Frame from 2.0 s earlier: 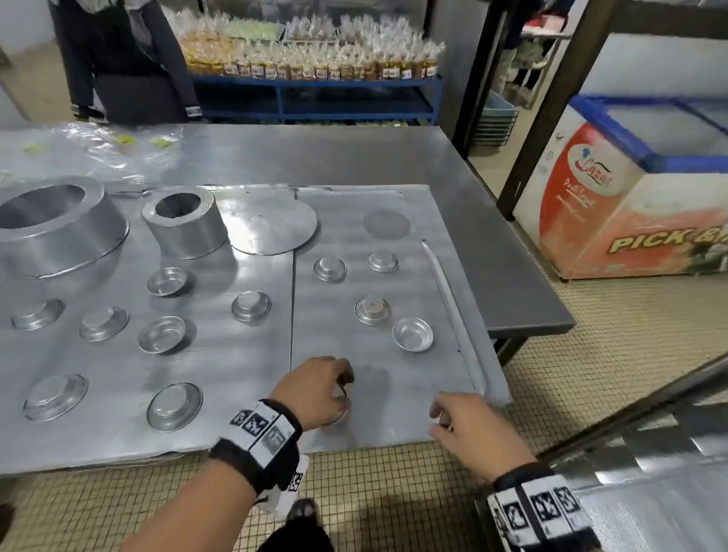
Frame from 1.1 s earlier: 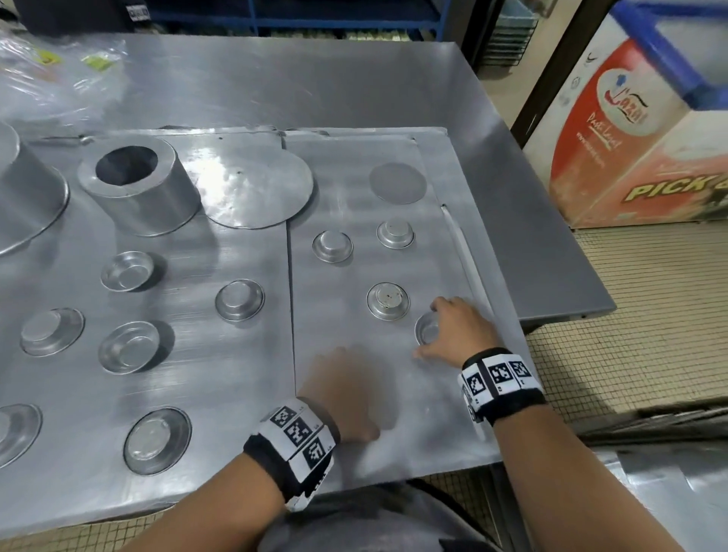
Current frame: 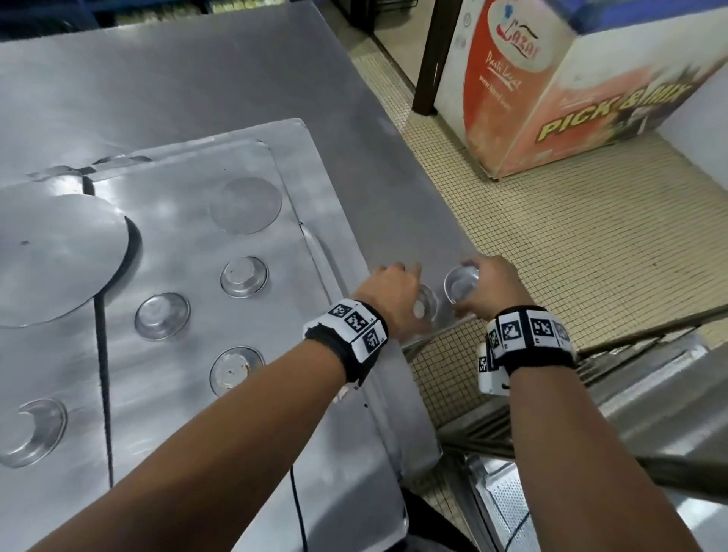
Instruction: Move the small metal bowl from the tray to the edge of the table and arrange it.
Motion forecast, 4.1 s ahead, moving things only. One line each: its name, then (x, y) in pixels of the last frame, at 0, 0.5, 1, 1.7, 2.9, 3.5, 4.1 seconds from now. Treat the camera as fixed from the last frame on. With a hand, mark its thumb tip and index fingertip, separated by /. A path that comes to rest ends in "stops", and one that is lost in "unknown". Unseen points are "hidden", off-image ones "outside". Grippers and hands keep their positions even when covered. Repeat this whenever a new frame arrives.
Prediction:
small metal bowl: (422, 304) (453, 298) (442, 295) stops
small metal bowl: (462, 285) (479, 281) (474, 281) (479, 285) stops
small metal bowl: (237, 371) (237, 371) (237, 371) (250, 365) (277, 321) (404, 252) (432, 250)
small metal bowl: (243, 275) (243, 275) (243, 275) (244, 276) (318, 283) (437, 244) (459, 243)
left hand: (439, 324)/(415, 283) (474, 307)/(447, 278) (437, 304)/(414, 276) (257, 383)/(238, 355) (300, 336)/(266, 309) (420, 273)/(396, 268) (447, 264)/(422, 236)
right hand: (453, 311)/(461, 266) (477, 293)/(481, 262) (467, 305)/(464, 264) (259, 292)/(258, 271) (308, 303)/(318, 262) (433, 262)/(456, 259) (450, 267)/(466, 225)

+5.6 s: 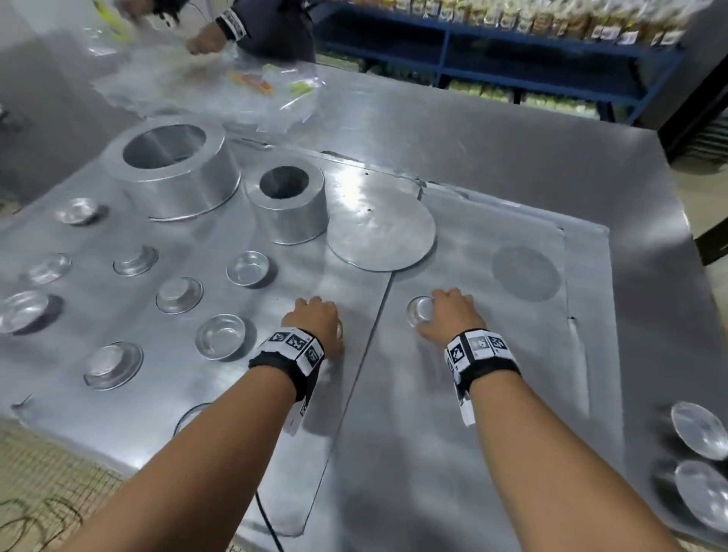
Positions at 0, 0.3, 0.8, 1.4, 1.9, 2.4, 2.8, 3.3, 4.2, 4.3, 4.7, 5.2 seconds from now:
small metal bowl: (336, 329) (333, 330) (386, 338) (593, 383) (709, 382) (706, 381) (699, 379) (690, 374) stops
small metal bowl: (422, 311) (422, 313) (462, 343) (665, 404) outside outside outside outside stops
small metal bowl: (192, 419) (192, 419) (192, 419) (192, 419) (192, 419) (192, 419) (192, 419) (192, 419) (192, 419) (192, 419) (204, 431) (227, 420)
small metal bowl: (221, 336) (221, 336) (221, 336) (221, 336) (221, 336) (221, 336) (221, 336) (221, 336) (221, 336) (221, 336) (210, 338) (257, 344)
left hand: (339, 340)/(327, 317) (335, 343)/(325, 320) (406, 361)/(379, 319) (599, 404)/(560, 383) (720, 407)/(687, 378) (727, 404)/(695, 358) (705, 393)/(686, 356) (580, 366)/(565, 350) (195, 425)/(170, 399) (200, 431)/(175, 406) (218, 454)/(183, 411) (237, 441)/(208, 396)
right hand: (416, 316)/(435, 304) (408, 331)/(432, 304) (453, 362)/(470, 326) (653, 409)/(689, 410) outside (719, 404)/outside (715, 405)/outside (640, 403)/(644, 383) (235, 390)/(245, 356) (221, 380)/(228, 339) (204, 367)/(213, 314) (251, 372)/(266, 315)

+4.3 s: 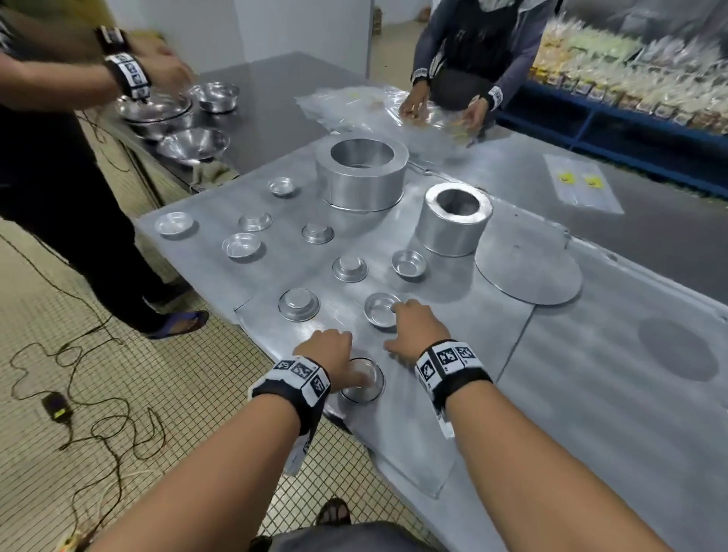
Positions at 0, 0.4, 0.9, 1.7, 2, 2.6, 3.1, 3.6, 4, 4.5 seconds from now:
small metal bowl: (361, 379) (363, 380) (381, 378) (633, 421) outside outside outside outside stops
small metal bowl: (382, 310) (378, 308) (423, 324) (683, 439) outside outside outside outside outside outside
left hand: (370, 376)/(346, 351) (380, 401)/(350, 358) (393, 397)/(370, 353) (646, 442)/(611, 407) outside/(712, 439) outside outside outside (693, 399)/(670, 377) (430, 303)/(422, 282)
right hand: (386, 343)/(394, 313) (369, 329)/(382, 290) (412, 345)/(430, 303) (663, 462)/(700, 415) outside outside outside outside outside (476, 324)/(478, 310)

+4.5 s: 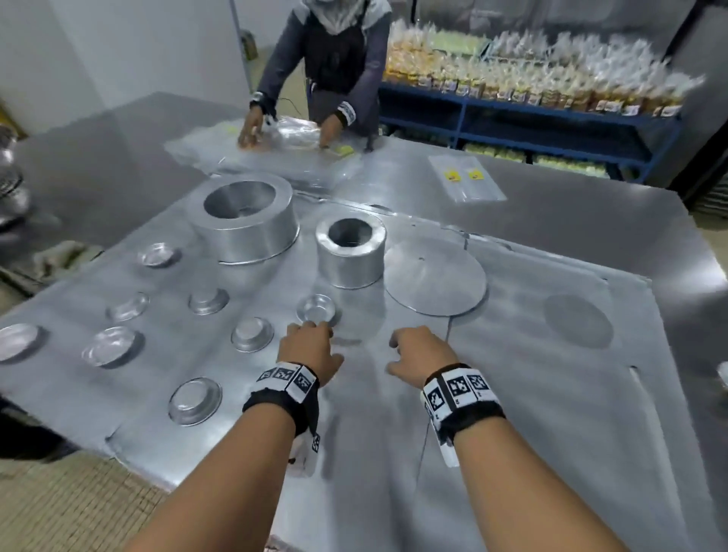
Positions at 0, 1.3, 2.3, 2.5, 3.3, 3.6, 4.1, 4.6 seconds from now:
small metal bowl: (251, 333) (292, 333) (602, 373) (658, 367) outside outside (719, 340) (719, 340)
small metal bowl: (316, 310) (342, 339) (648, 390) (714, 382) outside outside outside outside
left hand: (342, 354)/(330, 331) (309, 344)/(291, 320) (632, 403)/(596, 381) (691, 393)/(641, 372) outside/(716, 345) outside/(713, 334) (696, 347)/(680, 336) (493, 350)/(479, 340)
right hand: (391, 365)/(392, 347) (332, 357)/(346, 311) (637, 413)/(651, 371) (705, 400)/(722, 371) outside outside outside (536, 367)/(537, 346)

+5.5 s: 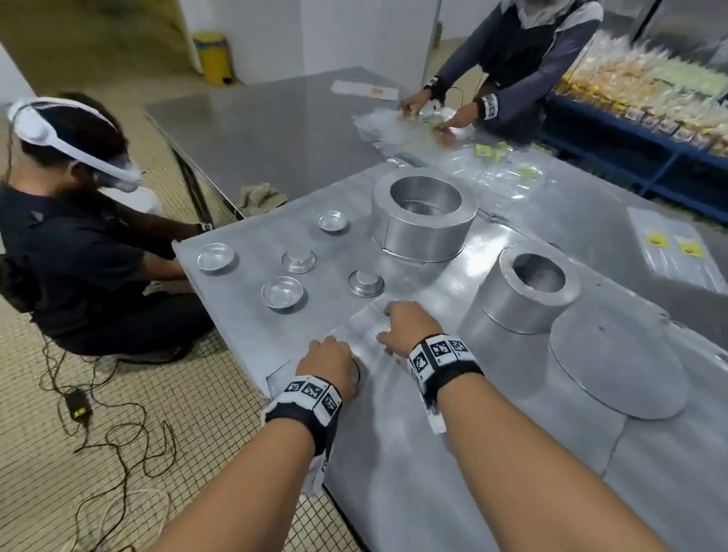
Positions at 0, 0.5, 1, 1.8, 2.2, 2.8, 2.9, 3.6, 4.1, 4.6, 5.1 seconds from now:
small metal bowl: (351, 371) (346, 364) (341, 356) (574, 472) outside outside outside outside outside outside outside
small metal bowl: (365, 282) (361, 281) (362, 285) (599, 463) outside outside outside outside outside outside outside
left hand: (353, 385)/(343, 361) (366, 378)/(341, 352) (361, 372)/(335, 338) (578, 498)/(533, 459) outside outside outside outside outside outside (583, 401)/(575, 379)
right hand: (383, 335)/(388, 319) (357, 290)/(373, 273) (354, 297)/(376, 278) (592, 485)/(596, 473) outside outside outside outside outside outside (629, 433)/(637, 414)

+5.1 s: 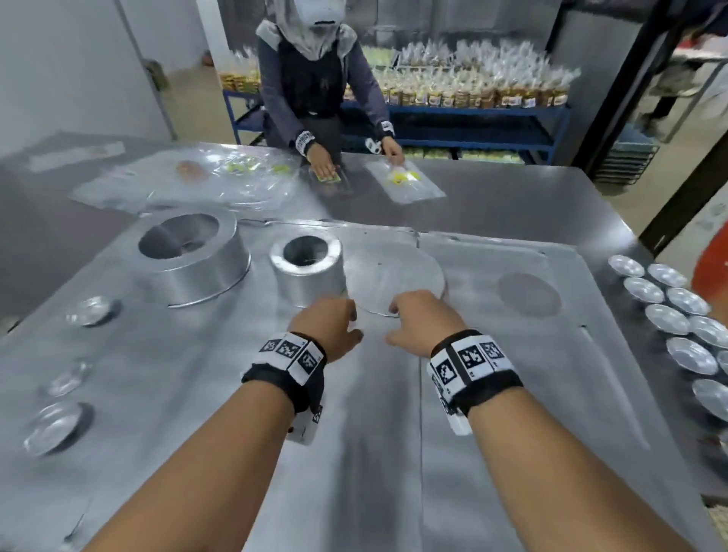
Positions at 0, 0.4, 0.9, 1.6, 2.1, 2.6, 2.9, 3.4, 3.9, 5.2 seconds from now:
small metal bowl: (52, 428) (52, 428) (33, 433) (4, 439) (37, 440) (187, 405) (313, 397) (487, 405) (551, 405) (630, 238)
small metal bowl: (68, 378) (68, 378) (68, 378) (56, 385) (68, 385) (242, 381) (365, 390) (540, 418) (599, 417) (662, 244)
left hand: (362, 331)/(353, 318) (176, 375)/(170, 365) (75, 418)/(45, 410) (20, 437)/outside (46, 438)/(7, 423) (207, 415)/(176, 388) (330, 412)/(300, 381) (511, 430)/(472, 386) (573, 438)/(538, 394) (647, 247)/(616, 242)
right hand: (392, 334)/(394, 316) (207, 375)/(214, 354) (96, 394)/(101, 378) (45, 405)/(60, 365) (54, 409)/(63, 368) (231, 404)/(242, 363) (357, 411)/(376, 389) (549, 447)/(564, 414) (603, 454)/(601, 395) (659, 256)/(671, 248)

